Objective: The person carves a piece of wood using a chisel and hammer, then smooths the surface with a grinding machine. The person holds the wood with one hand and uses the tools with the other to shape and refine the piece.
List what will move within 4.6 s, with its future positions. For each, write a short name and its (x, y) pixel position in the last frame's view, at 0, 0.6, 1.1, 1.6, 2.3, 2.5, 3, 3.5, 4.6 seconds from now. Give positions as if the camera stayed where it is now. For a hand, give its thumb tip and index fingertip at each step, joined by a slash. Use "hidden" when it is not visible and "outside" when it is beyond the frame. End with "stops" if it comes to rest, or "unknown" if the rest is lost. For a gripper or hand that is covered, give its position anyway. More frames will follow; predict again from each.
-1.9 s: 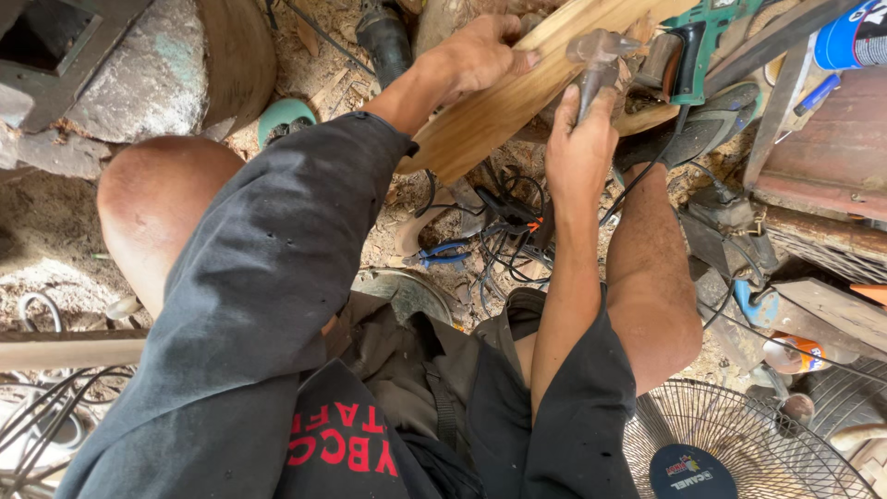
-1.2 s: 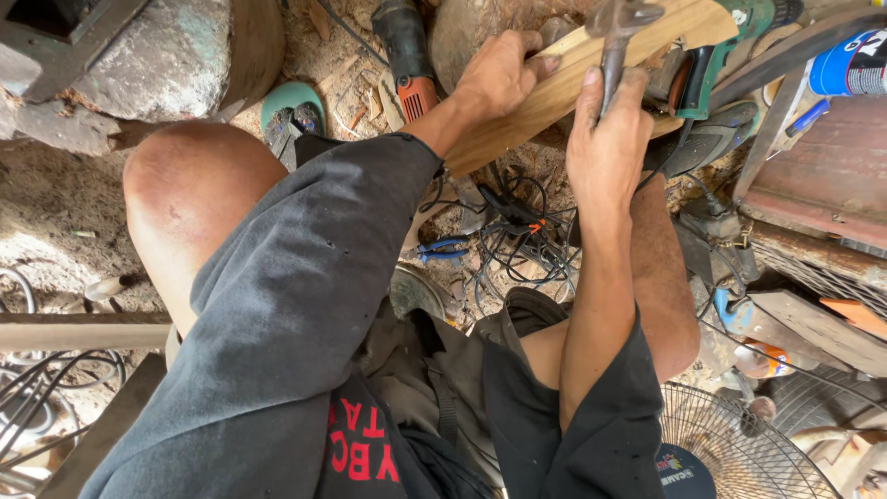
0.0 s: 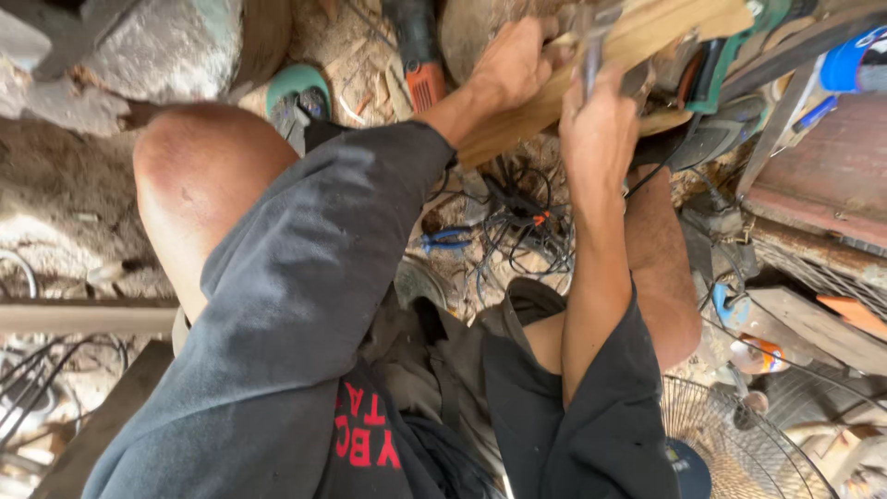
curved light wooden piece: (571, 69) (573, 82) (576, 72) (579, 70) (576, 76) (593, 64) (558, 33) (547, 30) (568, 38)
metal hammer: (592, 62) (591, 84) (598, 74) (622, 88) (599, 73) (653, 82) (609, 99) (607, 87) (621, 80)
left hand: (559, 64)/(554, 57) (562, 54)/(561, 28) (565, 54)/(556, 39) (568, 32)/(552, 20) (559, 77)/(547, 58) (561, 73)/(545, 19) (566, 30)/(560, 39) (545, 37)/outside (547, 37)/(543, 17)
right hand: (581, 84)/(600, 81) (573, 88)/(598, 83) (586, 79)/(600, 78) (604, 88)/(616, 95) (584, 80)/(601, 83) (636, 80)/(630, 91) (602, 83)/(585, 103) (601, 72)/(600, 76) (607, 76)/(605, 85)

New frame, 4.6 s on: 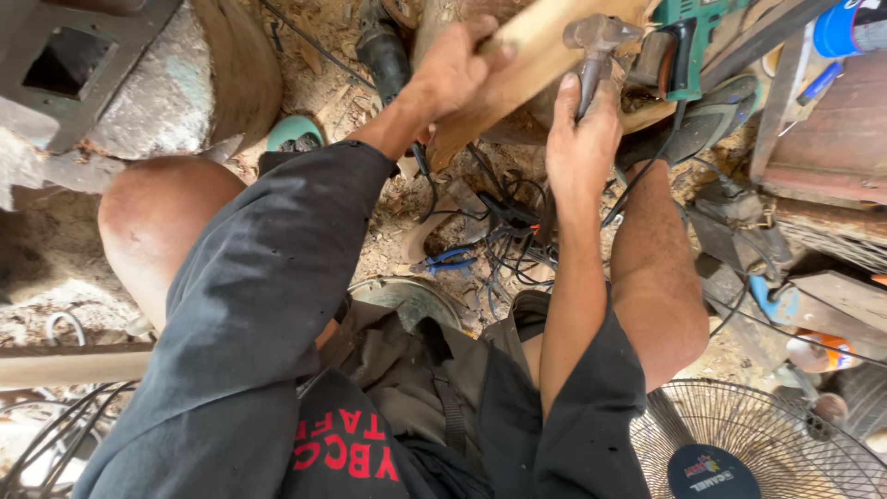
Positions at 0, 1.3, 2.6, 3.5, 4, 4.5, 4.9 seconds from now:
curved light wooden piece: (534, 49) (551, 76) (546, 31) (518, 52) (516, 53) (514, 56) (519, 40)
metal hammer: (589, 80) (567, 69) (608, 95) (562, 81) (562, 81) (562, 77) (580, 89)
left hand: (511, 50)/(508, 32) (530, 66)/(522, 42) (531, 68)/(515, 20) (518, 28)/(494, 18) (521, 33)/(497, 25) (521, 35)/(501, 31) (525, 31)/outside
right hand: (574, 79)/(576, 88) (553, 71)/(564, 77) (601, 83)/(580, 106) (552, 83)/(543, 95) (549, 86)/(553, 96) (546, 85)/(546, 100) (566, 76)/(558, 80)

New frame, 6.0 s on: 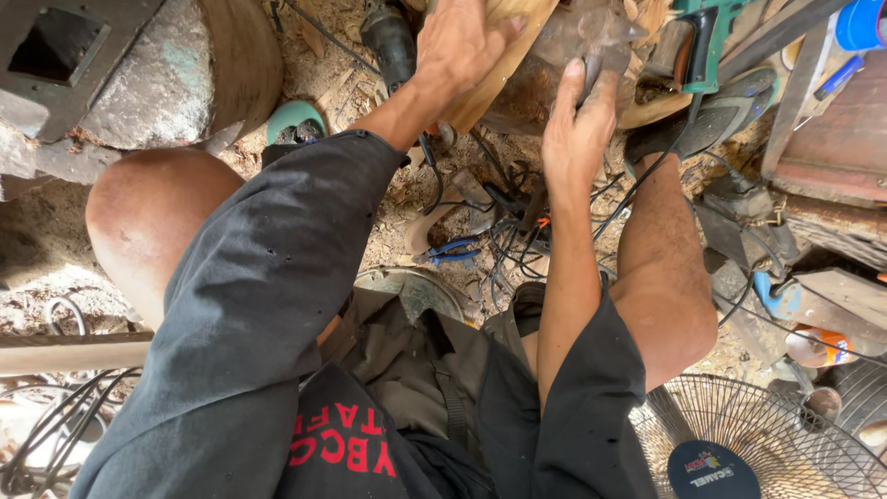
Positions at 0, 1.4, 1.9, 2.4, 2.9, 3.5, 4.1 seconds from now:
curved light wooden piece: (516, 28) (522, 36) (518, 32) (512, 40) (521, 4) outside (556, 20)
metal hammer: (590, 72) (594, 45) (579, 69) (573, 60) (567, 58) (588, 64) (618, 77)
left hand: (514, 25)/(486, 4) (523, 18)/(510, 15) (520, 25)/(494, 6) (516, 21)/outside (526, 13)/outside (532, 67)/outside (540, 20)/outside
right hand: (577, 64)/(585, 61) (578, 41)/(588, 47) (567, 56)/(598, 47) (565, 60)/(579, 57) (560, 57)/(569, 65) (577, 42)/(574, 64) (610, 56)/(585, 80)

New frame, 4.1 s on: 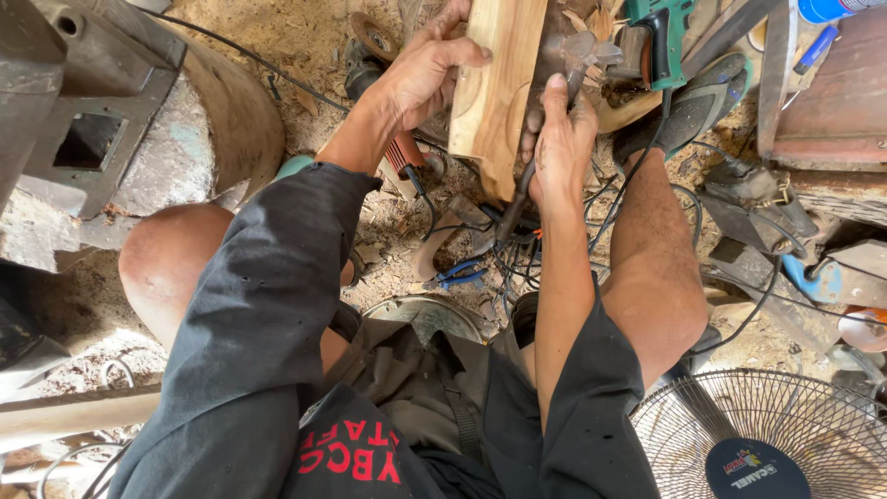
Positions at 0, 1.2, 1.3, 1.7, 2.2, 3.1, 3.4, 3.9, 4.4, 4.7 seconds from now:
curved light wooden piece: (502, 53) (616, 60) (552, 146) (452, 65) (468, 76) (477, 84) (477, 92) (480, 82) (478, 92) (482, 84)
metal hammer: (571, 91) (557, 110) (566, 68) (575, 91) (542, 86) (531, 74) (530, 87) (532, 75) (556, 81) (558, 99)
left hand: (484, 56)/(493, 3) outside/(485, 30) (485, 27)/(490, 37) (477, 25)/outside (489, 23)/(485, 19) (487, 22)/(486, 24) (490, 15)/(481, 14) (487, 14)/(481, 14) (483, 34)/(466, 27) (521, 63)/(461, 1)
right hand: (558, 75)/(542, 99) (516, 90)/(549, 52) (520, 84)/(554, 54) (547, 89)/(557, 91) (528, 85)/(542, 77) (518, 76)/(531, 82) (516, 74)/(531, 80) (517, 68)/(533, 73) (539, 74)/(541, 84) (533, 92)/(537, 95)

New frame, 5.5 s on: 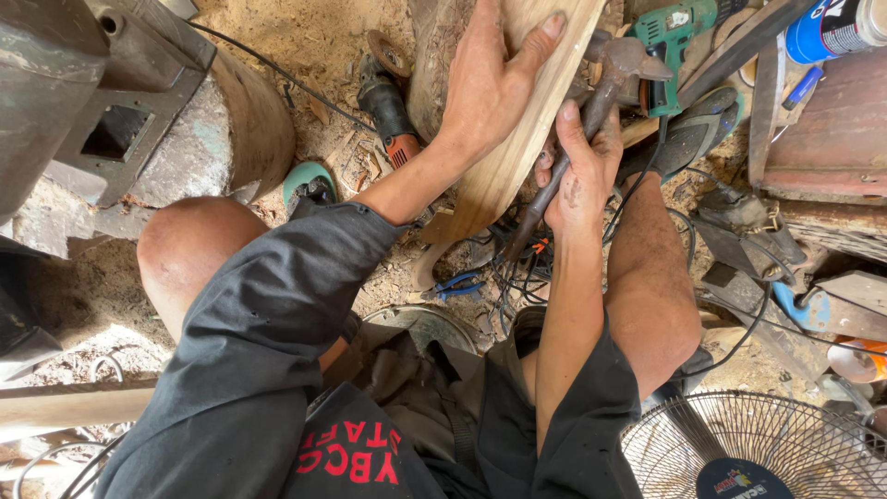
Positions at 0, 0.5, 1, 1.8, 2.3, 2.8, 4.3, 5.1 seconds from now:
curved light wooden piece: (534, 97) (481, 92) (486, 99) (504, 66) (496, 73) (468, 100) (479, 116) (569, 60)
metal hammer: (596, 111) (552, 103) (542, 96) (540, 116) (529, 131) (552, 125) (538, 90) (562, 140)
left hand: (553, 20)/outside (496, 38)/(468, 29) (496, 37)/(473, 31) (471, 24)/(499, 30) (467, 15)/(512, 32) (483, 35)/(477, 35) (497, 61)/(477, 54) (505, 73)/(514, 45)
right hand: (570, 100)/(573, 99) (539, 94)/(548, 95) (531, 90)/(540, 92) (502, 116)/(528, 110) (494, 140)/(516, 121) (532, 124)/(539, 131) (526, 97)/(538, 92) (624, 79)/(556, 85)

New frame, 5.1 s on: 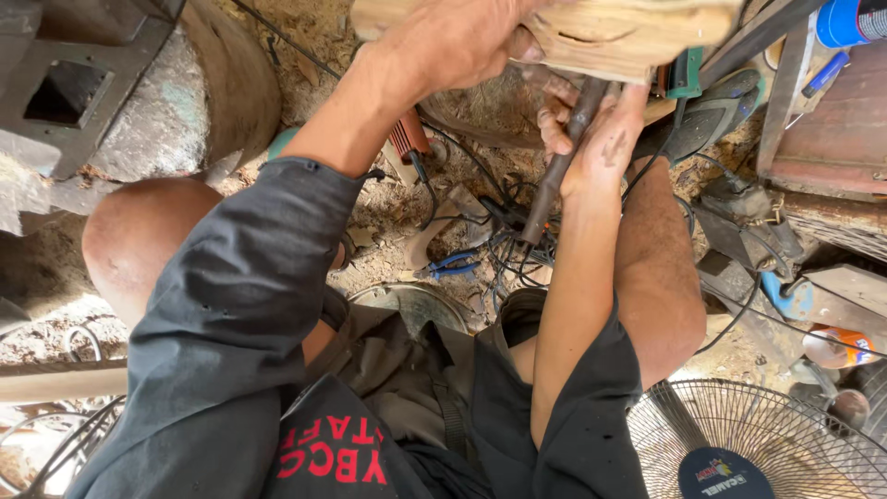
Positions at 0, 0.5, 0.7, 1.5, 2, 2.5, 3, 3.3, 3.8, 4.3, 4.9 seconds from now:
curved light wooden piece: (596, 30) (601, 57) (572, 53) (493, 44) (487, 49) (487, 50) (491, 46) (501, 43) (507, 41) (509, 33) (503, 32)
metal hammer: (579, 122) (582, 146) (588, 76) (566, 74) (548, 69) (552, 66) (555, 54) (575, 59) (560, 69) (569, 61) (556, 46)
left hand: (522, 42)/(534, 9) (505, 34)/(532, 8) unknown
right hand: (656, 58)/(577, 59) (626, 59)/(568, 41) (547, 87)/(563, 50) (547, 66)/(556, 61) (533, 65)/(544, 64) (537, 61)/(548, 62) (539, 56)/(546, 53) (551, 57)/(563, 47) (541, 54)/(551, 54) (548, 42)/(571, 33) (541, 52)/(556, 57)

